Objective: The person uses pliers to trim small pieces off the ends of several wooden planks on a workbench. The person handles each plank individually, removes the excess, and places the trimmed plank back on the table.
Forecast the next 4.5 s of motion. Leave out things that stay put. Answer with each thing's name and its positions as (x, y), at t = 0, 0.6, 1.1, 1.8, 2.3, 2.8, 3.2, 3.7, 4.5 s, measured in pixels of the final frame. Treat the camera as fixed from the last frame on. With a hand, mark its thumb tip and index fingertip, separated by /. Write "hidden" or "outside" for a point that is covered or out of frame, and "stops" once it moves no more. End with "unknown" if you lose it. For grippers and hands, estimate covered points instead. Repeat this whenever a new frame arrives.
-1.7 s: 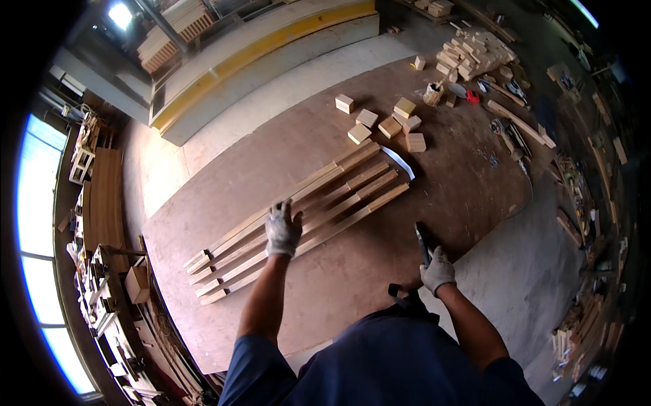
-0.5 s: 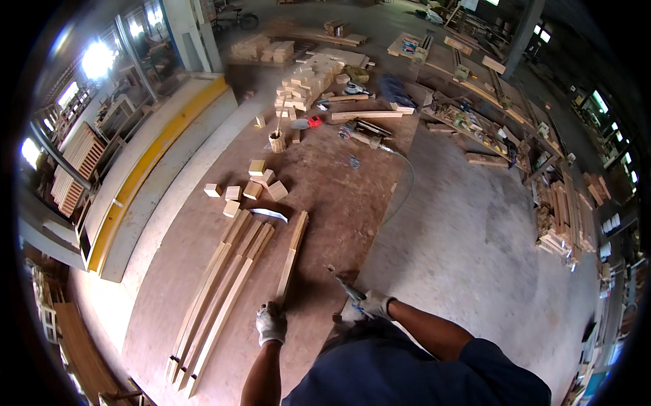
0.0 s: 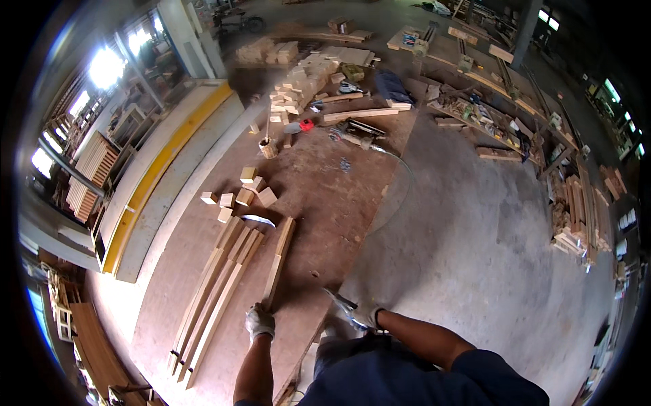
long wooden plank: (269, 298) (268, 299) (268, 299) (298, 302) (299, 301) (302, 302) (304, 301) (295, 301) (308, 322)
blue and black handled pliers: (344, 304) (342, 301) (341, 302) (344, 299) (339, 294) (340, 292) (341, 291) (334, 293) (355, 311)
left hand: (266, 313)/(262, 309) (269, 311)/(264, 306) (270, 311)/(265, 305) (301, 321)/(293, 308) (306, 321)/(293, 308) (306, 321)/(293, 306) (310, 321)/(298, 305) (298, 322)/(288, 306) (297, 358)/(299, 348)
right hand: (345, 315)/(349, 322) (344, 313)/(347, 318) (343, 314)/(344, 318) (346, 316)/(342, 319) (340, 309)/(332, 311) (340, 305)/(332, 310) (336, 303)/(331, 308) (335, 307)/(326, 311) (361, 335)/(363, 332)

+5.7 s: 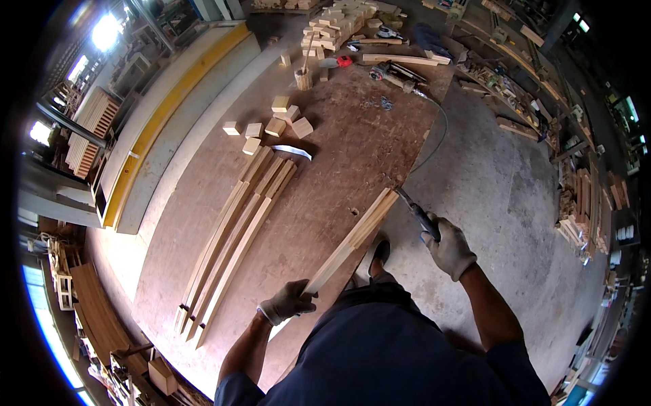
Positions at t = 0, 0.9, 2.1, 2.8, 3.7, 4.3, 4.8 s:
long wooden plank: (330, 268) (329, 269) (313, 285) (310, 279) (311, 276) (312, 278) (316, 273)
blue and black handled pliers: (419, 214) (425, 216) (405, 248) (389, 231) (404, 231) (408, 232) (407, 238)
left hand: (316, 307)/(315, 298) (315, 307)/(315, 297) (317, 286)/(313, 280) (317, 279)/(318, 275) (320, 275)/(317, 272) (320, 276)/(319, 274) (319, 280)/(319, 278)
right hand: (426, 235)/(429, 218) (433, 236)/(436, 218) (413, 269)/(411, 267) (390, 248)/(379, 251) (411, 249)/(417, 228) (414, 251)/(416, 237) (413, 255)/(416, 240)

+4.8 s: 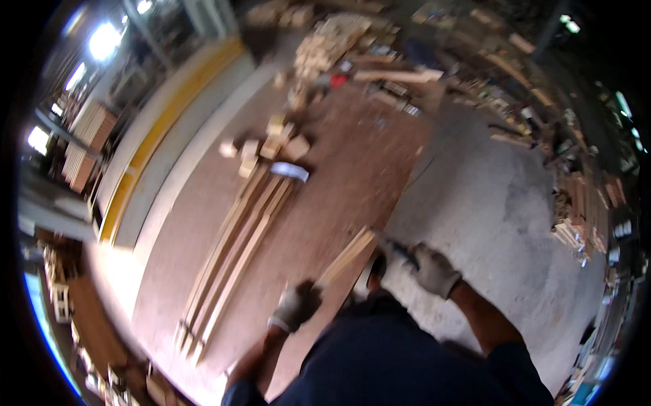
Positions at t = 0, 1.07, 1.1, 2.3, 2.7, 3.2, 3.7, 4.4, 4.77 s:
long wooden plank: (313, 289) (316, 264) (317, 262) (293, 255) (169, 233) (283, 300) (285, 303) (297, 279) (311, 267)
blue and black handled pliers: (401, 252) (382, 236) (383, 240) (416, 289) (422, 300) (415, 292) (414, 290) (416, 287) (402, 262)
left hand: (317, 296)/(317, 294) (317, 279)/(314, 272) (318, 278)/(315, 271) (288, 288)/(276, 293) (194, 237)/(203, 231) (254, 313)/(262, 315) (269, 317)/(281, 317) (305, 280)/(296, 277) (317, 278)/(315, 266)
right hand: (407, 268)/(409, 253) (380, 255)/(371, 251) (381, 257)/(373, 254) (408, 293)/(410, 299) (413, 307)/(417, 310) (408, 300)/(411, 304) (407, 299)/(411, 304) (408, 293)/(409, 298) (399, 270)/(397, 276)

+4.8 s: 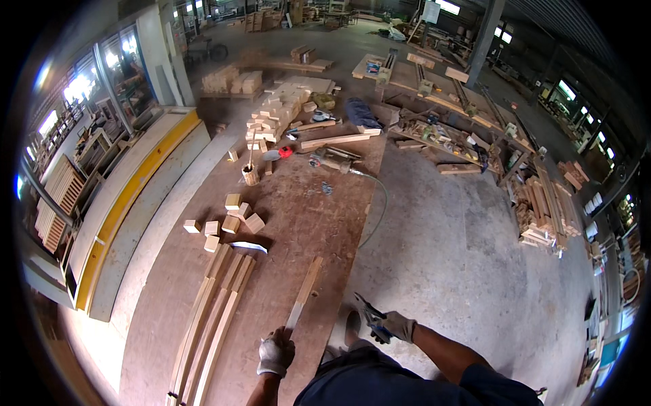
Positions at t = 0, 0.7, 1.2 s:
long wooden plank: (286, 333) (297, 324) (299, 321)
blue and black handled pliers: (372, 315) (352, 307) (349, 309)
left hand: (293, 342)/(289, 331) (306, 333)/(293, 328) (307, 331)/(293, 328)
right hand: (370, 323)/(370, 328) (352, 328)/(350, 332) (350, 329)/(344, 330)

